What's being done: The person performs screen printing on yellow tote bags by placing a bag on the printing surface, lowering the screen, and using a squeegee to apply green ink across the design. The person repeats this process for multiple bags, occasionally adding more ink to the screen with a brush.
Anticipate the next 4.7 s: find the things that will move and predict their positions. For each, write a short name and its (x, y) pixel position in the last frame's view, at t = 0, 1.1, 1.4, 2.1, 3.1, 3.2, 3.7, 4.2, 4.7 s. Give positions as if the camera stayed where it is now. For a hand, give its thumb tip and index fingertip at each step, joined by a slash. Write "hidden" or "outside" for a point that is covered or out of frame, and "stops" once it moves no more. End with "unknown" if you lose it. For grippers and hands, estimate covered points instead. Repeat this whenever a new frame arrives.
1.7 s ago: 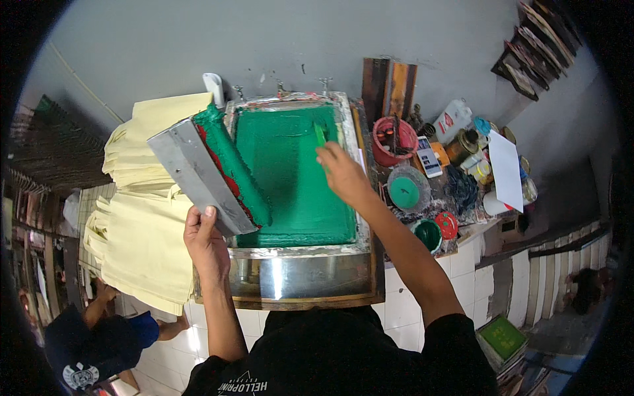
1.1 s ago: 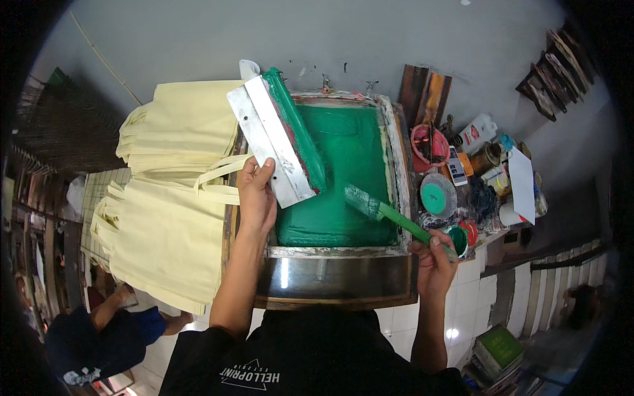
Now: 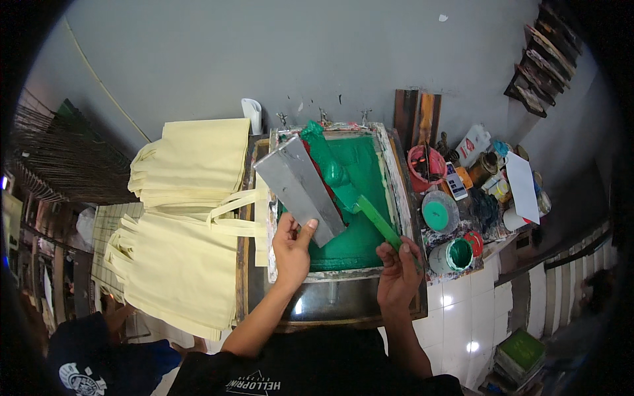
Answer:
metal-handled squeegee: (302, 188) (287, 207) (311, 204) (334, 247) hidden hidden outside outside outside
green ink spatula: (376, 220) (492, 272) (481, 262) (473, 264) stops
printing screen frame with green ink: (339, 201) (339, 201) (339, 201) (339, 201) (341, 81) (342, 78) (363, 59) (355, 60) (361, 62)
yellow tote bag: hidden hidden hidden hidden (335, 194) (335, 193) (219, 209) (162, 257) (162, 257)
left hand: (313, 219)/(308, 221) (285, 238)/(283, 230) (292, 232)/(290, 224) (302, 284)/(269, 244) (283, 222)/(258, 208) (279, 223)/(261, 218) (153, 229)/(152, 233) (148, 241)/(135, 233) (229, 189)/(228, 180)
right hand: (408, 247)/(404, 237) (506, 292)/(505, 285) (490, 263)/(494, 260) (372, 258)/(370, 247) (383, 20)/(396, 19) (372, 14)/(385, 13) outside outside outside

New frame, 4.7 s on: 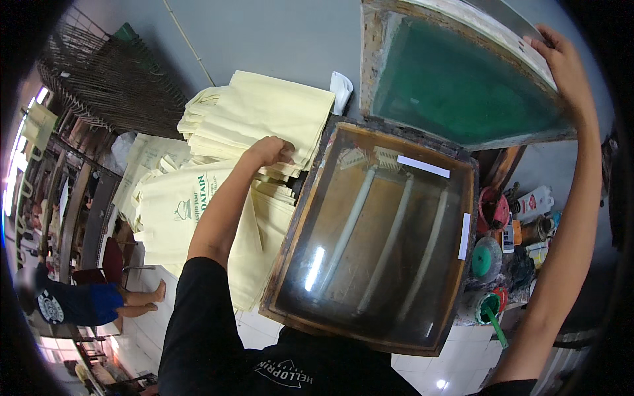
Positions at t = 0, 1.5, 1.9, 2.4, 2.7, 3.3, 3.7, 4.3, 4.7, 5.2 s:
metal-handled squeegee: (507, 17) hidden hidden hidden hidden hidden hidden (466, 148) (421, 206) (411, 141)
printing screen frame with green ink: (464, 79) (431, 80) (421, 79) (424, 84) (422, 82) (417, 79) (413, 79) (415, 187) (398, 216) (397, 217)
yellow tote bag: (272, 114) (364, 216) (357, 215) (362, 214) (372, 214) (373, 216) (357, 212) (317, 203) stops
left hand: (286, 162)/(287, 152) (421, 289)/(423, 278) (424, 206)/(427, 200) (426, 205)/(432, 197) (448, 210)/(446, 186) (454, 218)/(441, 181) unknown
right hand: (526, 36)/(528, 27) (516, 41)/(520, 39) (517, 39)/(513, 34) (527, 42)/(519, 42) (518, 29)/(515, 32) (509, 21)/(509, 20) (510, 21)/(508, 20) (504, 183)/(510, 175) (452, 225)/(459, 220) (435, 150)/(441, 146)

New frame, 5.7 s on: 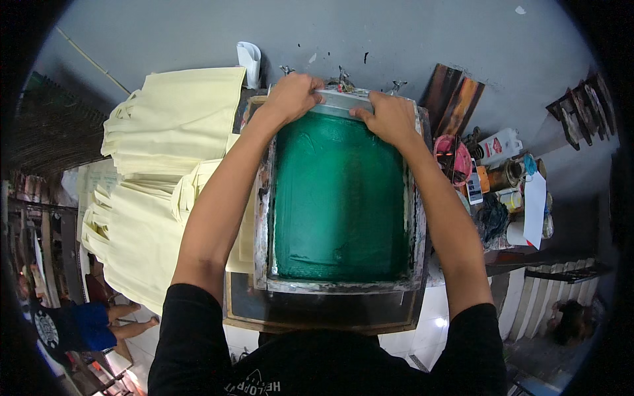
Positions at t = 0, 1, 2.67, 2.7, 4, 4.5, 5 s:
metal-handled squeegee: (340, 103) (327, 237) hidden hidden hidden hidden hidden
printing screen frame with green ink: (341, 190) (341, 190) (366, 32) (366, 32) (339, 32) (362, 32) (335, 24)
yellow tote bag: (242, 199) (242, 199) (206, 206) (190, 215) hidden hidden hidden
yellow tote bag: hidden hidden (345, 233) (345, 233) (341, 201) (316, 197) (221, 296)
left hand: (322, 99)/(317, 89) (301, 241)/(298, 233) (145, 186)/(126, 184) (149, 183)/(128, 176) (409, 180)/(396, 141) (382, 140)/(377, 127) (165, 336)/(133, 325)
right hand: (352, 112)/(373, 107) (342, 242)/(366, 236) unknown

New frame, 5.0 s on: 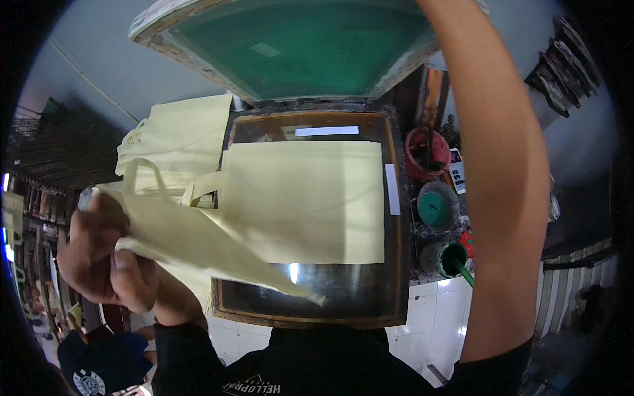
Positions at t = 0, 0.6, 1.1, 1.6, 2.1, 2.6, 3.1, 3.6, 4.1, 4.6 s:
metal-handled squeegee: hidden hidden hidden hidden hidden (274, 141) (309, 247) (311, 116) (317, 134) (313, 199)
printing screen frame with green ink: (302, 48) (307, 47) (307, 49) (303, 52) (309, 53) (305, 165) (325, 188) stops
yellow tote bag: (198, 243) (322, 184) (318, 192) (318, 194) (319, 194) (238, 193) stops
left hand: (145, 229)/(129, 209) (377, 133)/(376, 123) (391, 182)/(375, 144) (394, 185)/(373, 146) (398, 183)/(375, 144) (282, 224)/(300, 215) (302, 280)/(307, 290) (290, 285)/(307, 287) (302, 135)/(296, 128) (294, 202)/(287, 196)
right hand: outside outside outside outside outside (323, 164)/(361, 158) (332, 249)/(348, 245) (328, 122)/(342, 114) (324, 141)/(350, 132) (320, 207)/(346, 198)

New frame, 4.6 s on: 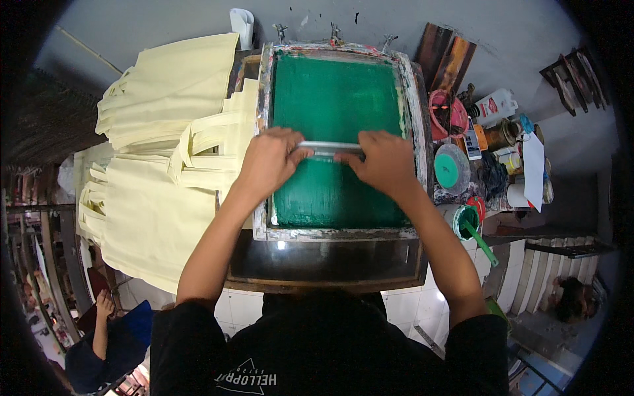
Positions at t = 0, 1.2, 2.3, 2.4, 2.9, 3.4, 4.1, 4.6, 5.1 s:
metal-handled squeegee: (329, 149) hidden hidden hidden hidden hidden (345, 168) (326, 155) (328, 57)
printing screen frame with green ink: (339, 141) (363, 9) outside outside outside outside (340, 134) (335, 138) (337, 141)
yellow tote bag: (241, 139) (342, 138) hidden hidden hidden hidden hidden hidden hidden
yellow tote bag: hidden (320, 204) (317, 157) (319, 154) (329, 144) (329, 147) (236, 149) stops
left hand: (307, 153)/(298, 146) (253, 157)/(230, 139) (351, 127)/(353, 119) (351, 124)/(354, 117) (404, 133)/(385, 96) (408, 134)/(387, 94) (320, 236)/(325, 234) (320, 245)/(324, 250) (322, 223)/(333, 218)
right hand: (336, 159)/(365, 150) outside unknown

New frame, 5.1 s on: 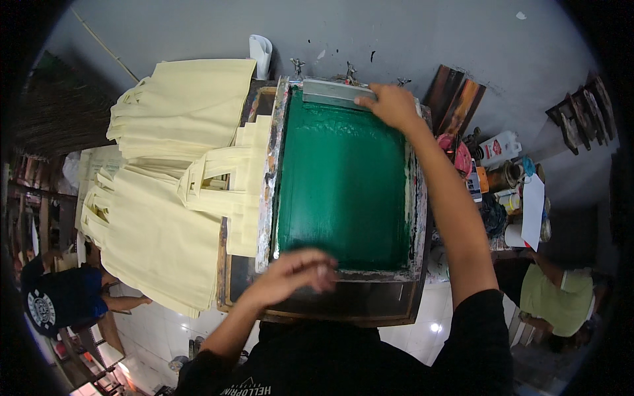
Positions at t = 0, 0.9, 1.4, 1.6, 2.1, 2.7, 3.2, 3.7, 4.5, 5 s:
metal-handled squeegee: (340, 95) (329, 216) (333, 263) (348, 209) hidden hidden hidden hidden hidden hidden
printing screen frame with green ink: (343, 180) (343, 180) (349, 183) (351, 166) (379, 42) (374, 34) (364, 34) (366, 33) (367, 38) (379, 61)
yellow tote bag: (253, 178) (253, 178) (253, 178) (253, 178) (334, 179) (167, 217) stops
yellow tote bag: hidden hidden hidden hidden (318, 244) (320, 190) (317, 192) (328, 185) stops
left hand: (322, 263)/(332, 258) (305, 219)/(302, 209) (283, 277)/(249, 244) (259, 254)/(183, 183) (254, 187)/(233, 185) (363, 180)/(350, 144) (383, 145)/(383, 134) (405, 172)/(397, 137) (411, 175)/(397, 134) (419, 156)/(396, 115)
right hand: (354, 103)/(369, 94) (342, 225)/(367, 217) (369, 267)/(372, 256) (422, 226)/(430, 211) outside outside outside outside outside (474, 26)/(477, 26)

